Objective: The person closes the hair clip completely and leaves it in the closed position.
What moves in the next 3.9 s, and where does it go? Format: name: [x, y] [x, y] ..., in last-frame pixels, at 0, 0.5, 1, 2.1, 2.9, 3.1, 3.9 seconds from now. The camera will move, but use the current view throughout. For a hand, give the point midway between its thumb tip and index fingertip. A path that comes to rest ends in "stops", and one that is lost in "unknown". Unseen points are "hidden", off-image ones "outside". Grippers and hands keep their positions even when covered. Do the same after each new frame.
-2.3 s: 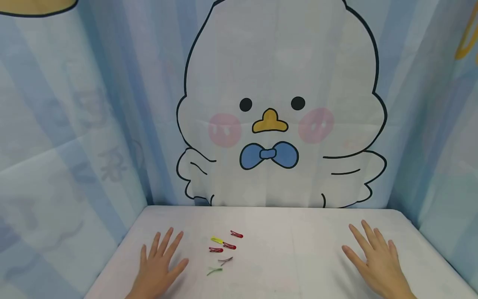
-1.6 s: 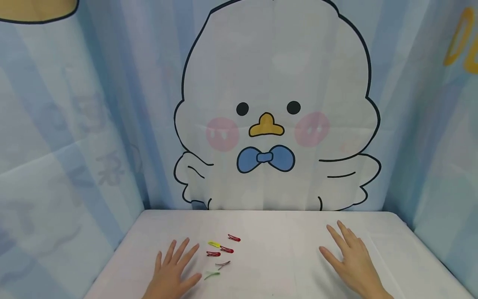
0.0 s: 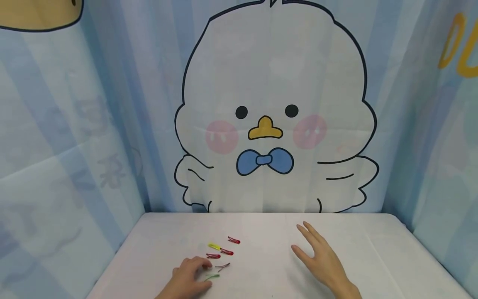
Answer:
green hair clip: [214, 277] [213, 277] [215, 273] [238, 258] [253, 250] [253, 251] [258, 249]
left hand: [215, 273] [212, 275] [214, 271] [236, 256] [250, 250] [252, 251] [256, 246]
right hand: [295, 233] [293, 235] [288, 237] [275, 241] [262, 247] stops

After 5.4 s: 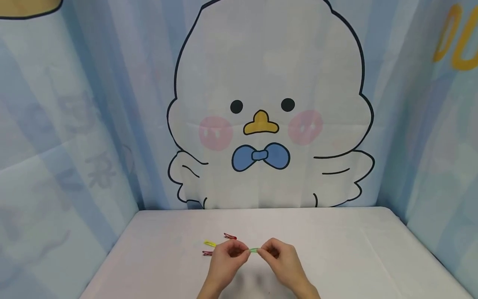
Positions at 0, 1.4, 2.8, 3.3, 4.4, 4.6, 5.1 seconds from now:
green hair clip: [254, 250] [282, 231] [291, 239] stops
red hair clip: [208, 253] [208, 253] [208, 253] [209, 252] [229, 242] [235, 243] [245, 243]
left hand: [250, 248] [222, 240] [205, 246] [205, 248] [226, 239] [230, 240] [239, 239]
right hand: [260, 249] [285, 233] [294, 235] [292, 231] [287, 230] [282, 231] [272, 234]

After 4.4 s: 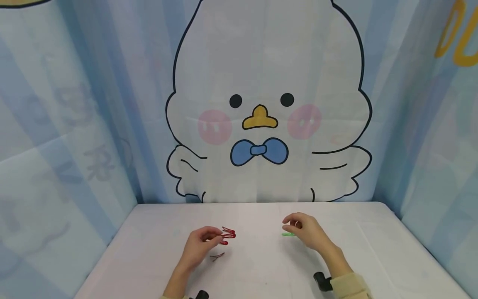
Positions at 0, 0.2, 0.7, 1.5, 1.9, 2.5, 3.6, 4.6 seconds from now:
red hair clip: [228, 236] [234, 237] [243, 237] [254, 242] stops
left hand: [224, 233] [229, 234] [238, 233] [250, 238] [250, 238] [251, 240] [250, 241] [235, 231]
right hand: [285, 224] [279, 225] [270, 228] [261, 237] [260, 240] [260, 240] [258, 241] [261, 241]

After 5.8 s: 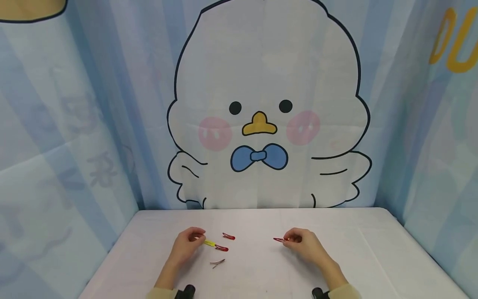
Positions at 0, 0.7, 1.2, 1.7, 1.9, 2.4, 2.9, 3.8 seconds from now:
red hair clip: [282, 240] [291, 243] stops
yellow hair clip: [209, 243] [209, 243] [209, 242] [209, 243] [209, 243] [209, 241] [209, 237] [221, 233]
left hand: [206, 233] [204, 238] [205, 240] [205, 241] [205, 241] [205, 241] [205, 233] [216, 232]
right hand: [285, 239] [294, 242] [295, 244] [295, 244] [294, 245] [295, 241] [297, 237] [289, 233]

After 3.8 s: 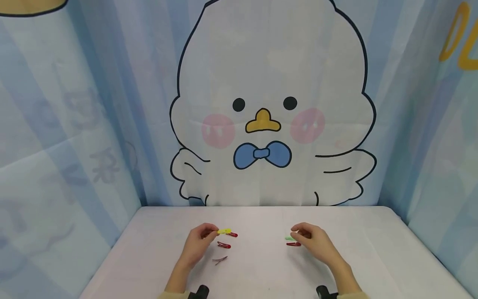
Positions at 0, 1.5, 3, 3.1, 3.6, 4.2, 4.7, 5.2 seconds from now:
yellow hair clip: [224, 231] [254, 248] [257, 244] stops
left hand: [219, 229] [248, 243] [253, 241] stops
right hand: [292, 232] [273, 238] [264, 241] [265, 241] [263, 241] [264, 244] stops

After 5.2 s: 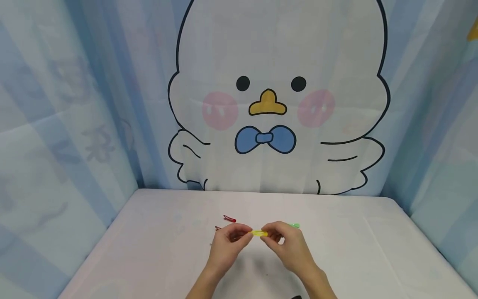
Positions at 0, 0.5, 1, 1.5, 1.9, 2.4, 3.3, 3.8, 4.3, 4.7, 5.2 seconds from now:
yellow hair clip: [260, 233] [266, 230] [275, 228] [285, 228] [291, 238] [296, 239] [294, 240] [294, 240] [294, 240] hidden hidden
red hair clip: hidden hidden [219, 245] [219, 245] [219, 245] [218, 245] [218, 240] [222, 236] [232, 233] [242, 233] [249, 236]
left hand: [253, 231] [237, 224] [222, 234] [213, 238] [214, 241] [215, 243] [215, 240] [219, 236] [229, 231] [238, 230] [244, 231]
right hand: [264, 235] [271, 231] [279, 229] [289, 229] [295, 235] [300, 238] [299, 235] [297, 230] [289, 228] [274, 231] [264, 231]

